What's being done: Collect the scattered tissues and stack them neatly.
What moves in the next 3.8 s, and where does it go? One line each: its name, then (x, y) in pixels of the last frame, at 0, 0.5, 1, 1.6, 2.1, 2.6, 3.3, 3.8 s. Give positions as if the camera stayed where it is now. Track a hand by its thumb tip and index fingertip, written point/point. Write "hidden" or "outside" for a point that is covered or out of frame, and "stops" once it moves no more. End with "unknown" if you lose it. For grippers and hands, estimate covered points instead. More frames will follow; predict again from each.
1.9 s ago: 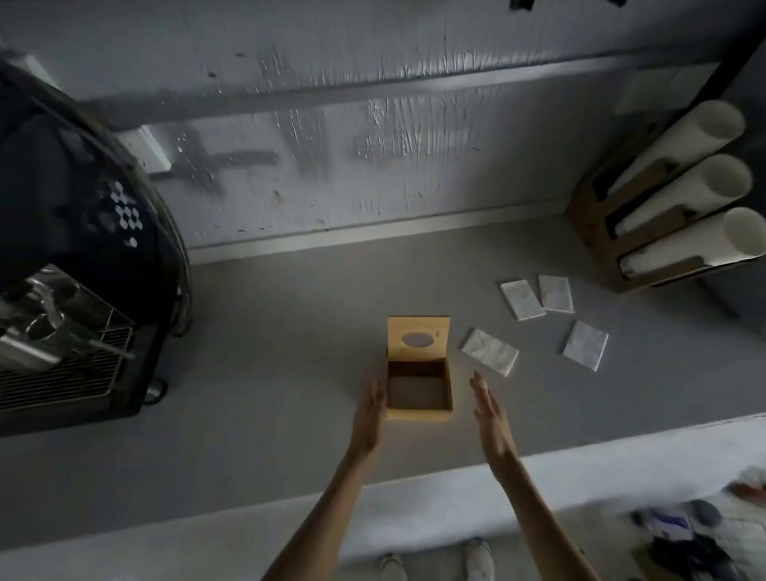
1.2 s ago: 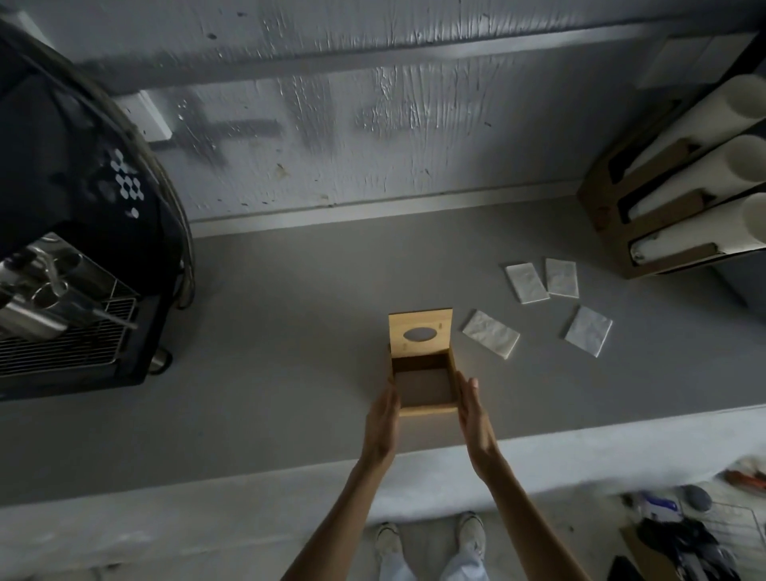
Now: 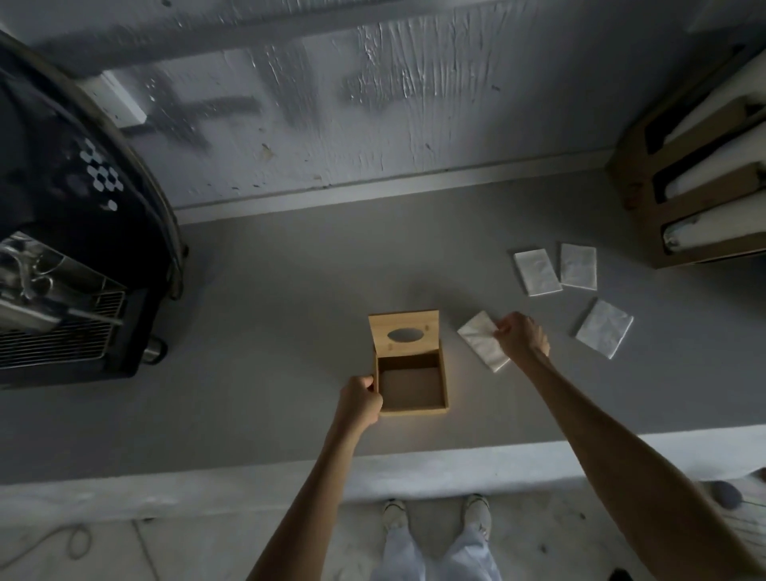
folded white tissue: (486, 340) (618, 309) (607, 327) (572, 275) (531, 269) (524, 285) (584, 266) (533, 335)
left hand: (371, 401)/(378, 385) (371, 403)/(380, 385) (374, 403)/(372, 381) (374, 402)/(364, 381) (372, 403)/(363, 382) (371, 405)/(360, 387) (369, 402)/(359, 384) (375, 400)/(368, 385)
right hand: (498, 333)/(500, 329) (617, 318)/(623, 318) (605, 334)/(630, 337) (573, 282)/(579, 280) (543, 271)/(557, 256) (530, 285)/(535, 280) (580, 267)/(604, 257) (522, 335)/(547, 327)

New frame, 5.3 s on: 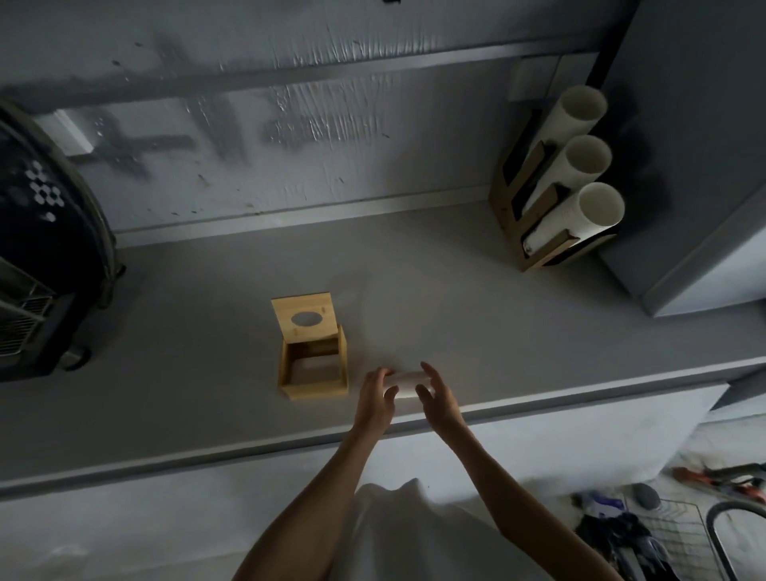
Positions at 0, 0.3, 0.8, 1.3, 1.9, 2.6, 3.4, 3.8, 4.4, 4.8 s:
folded white tissue: (407, 383) (406, 406) (412, 388) (408, 392) (405, 391) (407, 394) (403, 388) (404, 390) (400, 388) (347, 386)
left hand: (397, 386)/(393, 370) (400, 384)/(400, 375) (394, 388)/(394, 379) (389, 389)/(388, 382) (385, 389)/(384, 381) (393, 400)/(381, 362) (382, 386)/(381, 379) (382, 391)/(381, 384) (376, 384)/(371, 381) (318, 382)/(322, 376)
right hand: (420, 390)/(423, 365) (420, 406)/(413, 358) (434, 388)/(423, 372) (428, 393)/(425, 384) (425, 390)/(425, 382) (415, 398)/(427, 363) (428, 392)/(425, 381) (425, 394)/(425, 387) (425, 379)/(427, 373) (376, 381)/(377, 372)

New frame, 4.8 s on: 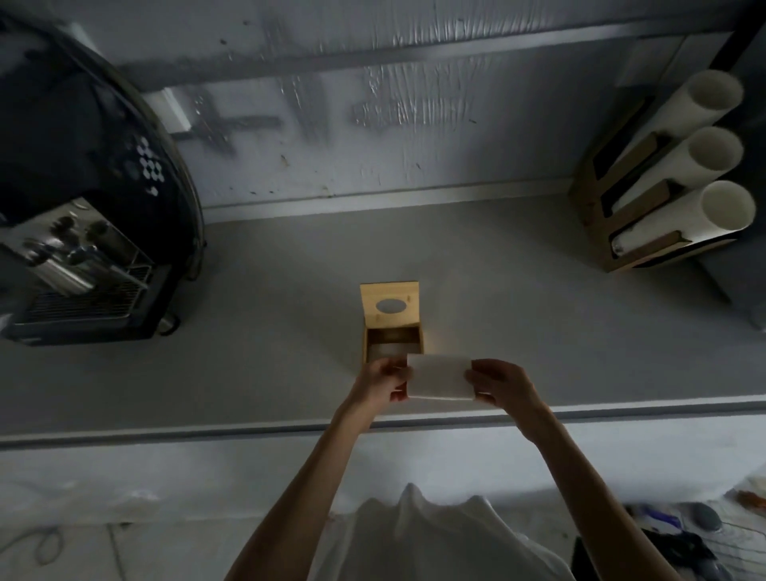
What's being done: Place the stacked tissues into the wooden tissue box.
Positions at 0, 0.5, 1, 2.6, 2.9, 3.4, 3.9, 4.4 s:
folded white tissue: (439, 377) (388, 347) (392, 350) hidden hidden hidden hidden hidden
left hand: (411, 371)/(414, 364) (364, 346)/(362, 341) (380, 355)/(380, 356) (381, 351)/(380, 351) (386, 354)/(386, 340) (365, 352)/(353, 332) (366, 355)/(370, 355) (366, 353)/(370, 355)
right hand: (469, 375)/(468, 366) (415, 342)/(423, 337) (406, 348)/(407, 346) (386, 361)/(391, 355) (383, 363)/(386, 351) (362, 359)/(367, 351) (364, 361)/(369, 353) (371, 364)/(369, 351)

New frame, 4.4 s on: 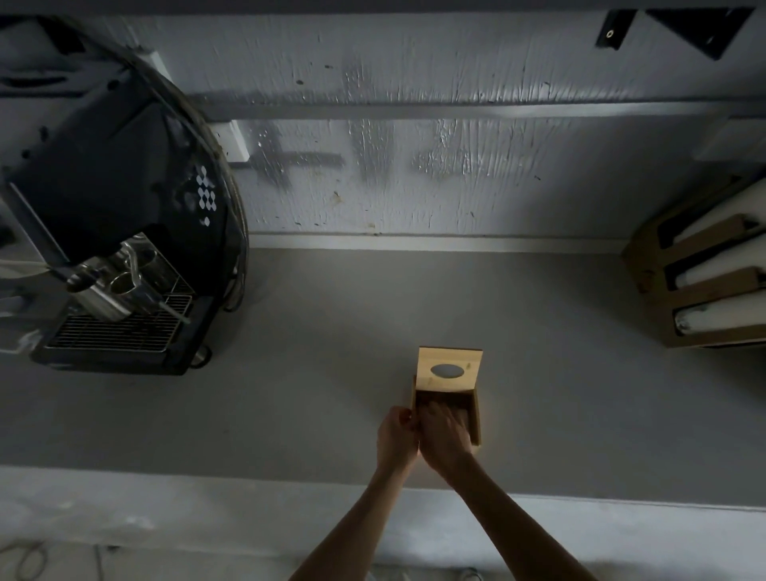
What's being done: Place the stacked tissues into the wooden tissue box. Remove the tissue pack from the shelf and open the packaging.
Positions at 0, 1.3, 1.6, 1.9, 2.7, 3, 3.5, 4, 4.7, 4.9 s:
left hand: (415, 418)/(418, 420) (416, 418)/(420, 404) (413, 422)/(411, 417) (410, 416)/(411, 407) (410, 433)/(413, 433) (410, 433)/(412, 429) (415, 415)/(421, 410) (365, 396)/(373, 381) (229, 240)/(247, 217) (233, 222)/(249, 199)
right hand: (417, 429)/(415, 413) (468, 419)/(460, 416) (457, 425)/(462, 408) (465, 423)/(463, 417) (462, 433)/(452, 423) (458, 429)/(454, 423) (469, 432)/(463, 418) (457, 429)/(449, 417) (314, 293)/(331, 249) (326, 274)/(345, 229)

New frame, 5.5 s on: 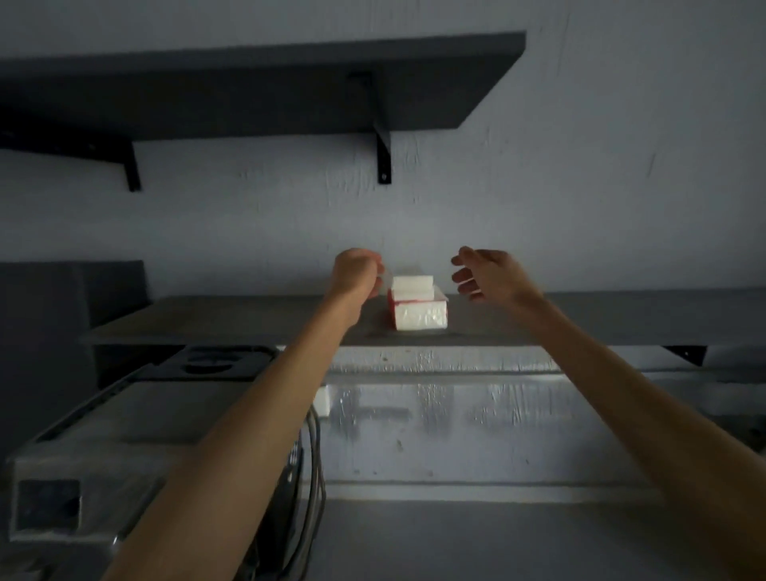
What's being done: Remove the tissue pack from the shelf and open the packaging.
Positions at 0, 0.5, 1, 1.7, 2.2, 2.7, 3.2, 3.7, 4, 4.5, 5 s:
thick stack of white tissues: (413, 287) (413, 287) (407, 279) (395, 252) (501, 387) outside outside outside outside outside outside
left hand: (371, 264)/(386, 262) (397, 276)/(402, 287) (396, 283)/(398, 292) (392, 250)/(391, 253) (470, 392)/(478, 380) outside outside outside outside outside outside
right hand: (461, 250)/(451, 268) (441, 260)/(435, 279) (423, 258)/(426, 277) (410, 246)/(414, 261) (523, 388)/(502, 371) outside outside outside outside outside outside

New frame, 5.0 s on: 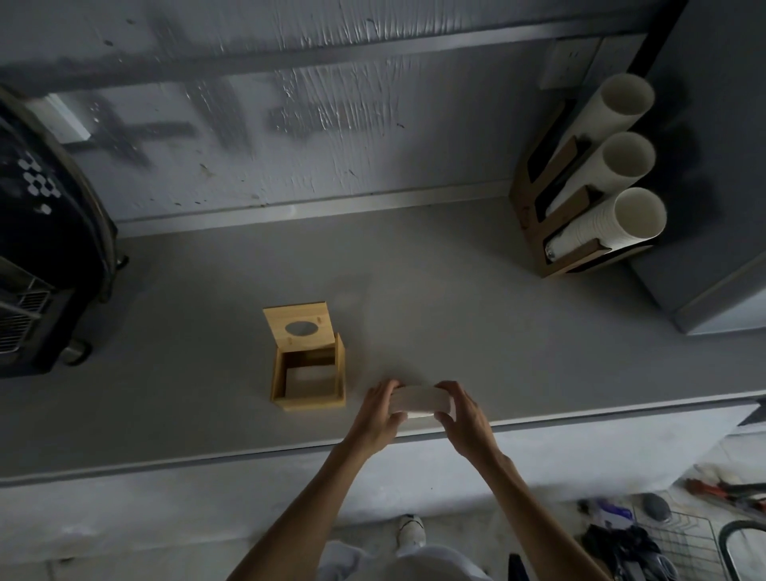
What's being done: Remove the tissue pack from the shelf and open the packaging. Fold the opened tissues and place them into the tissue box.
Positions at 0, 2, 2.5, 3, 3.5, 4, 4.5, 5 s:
loose white tissue sheet: hidden (382, 414) (379, 413) (374, 419) (361, 409) (368, 354) (377, 306) (409, 375)
left hand: (406, 412)/(402, 384) (383, 400)/(387, 394) (371, 402)/(372, 400) (365, 418)/(362, 413) (349, 402)/(336, 382) (359, 361)/(352, 355) (346, 323)/(334, 326) (387, 366)/(392, 361)
right hand: (437, 417)/(438, 388) (434, 420)/(425, 387) (432, 422)/(425, 393) (432, 421)/(426, 394) (433, 422)/(425, 395) stops

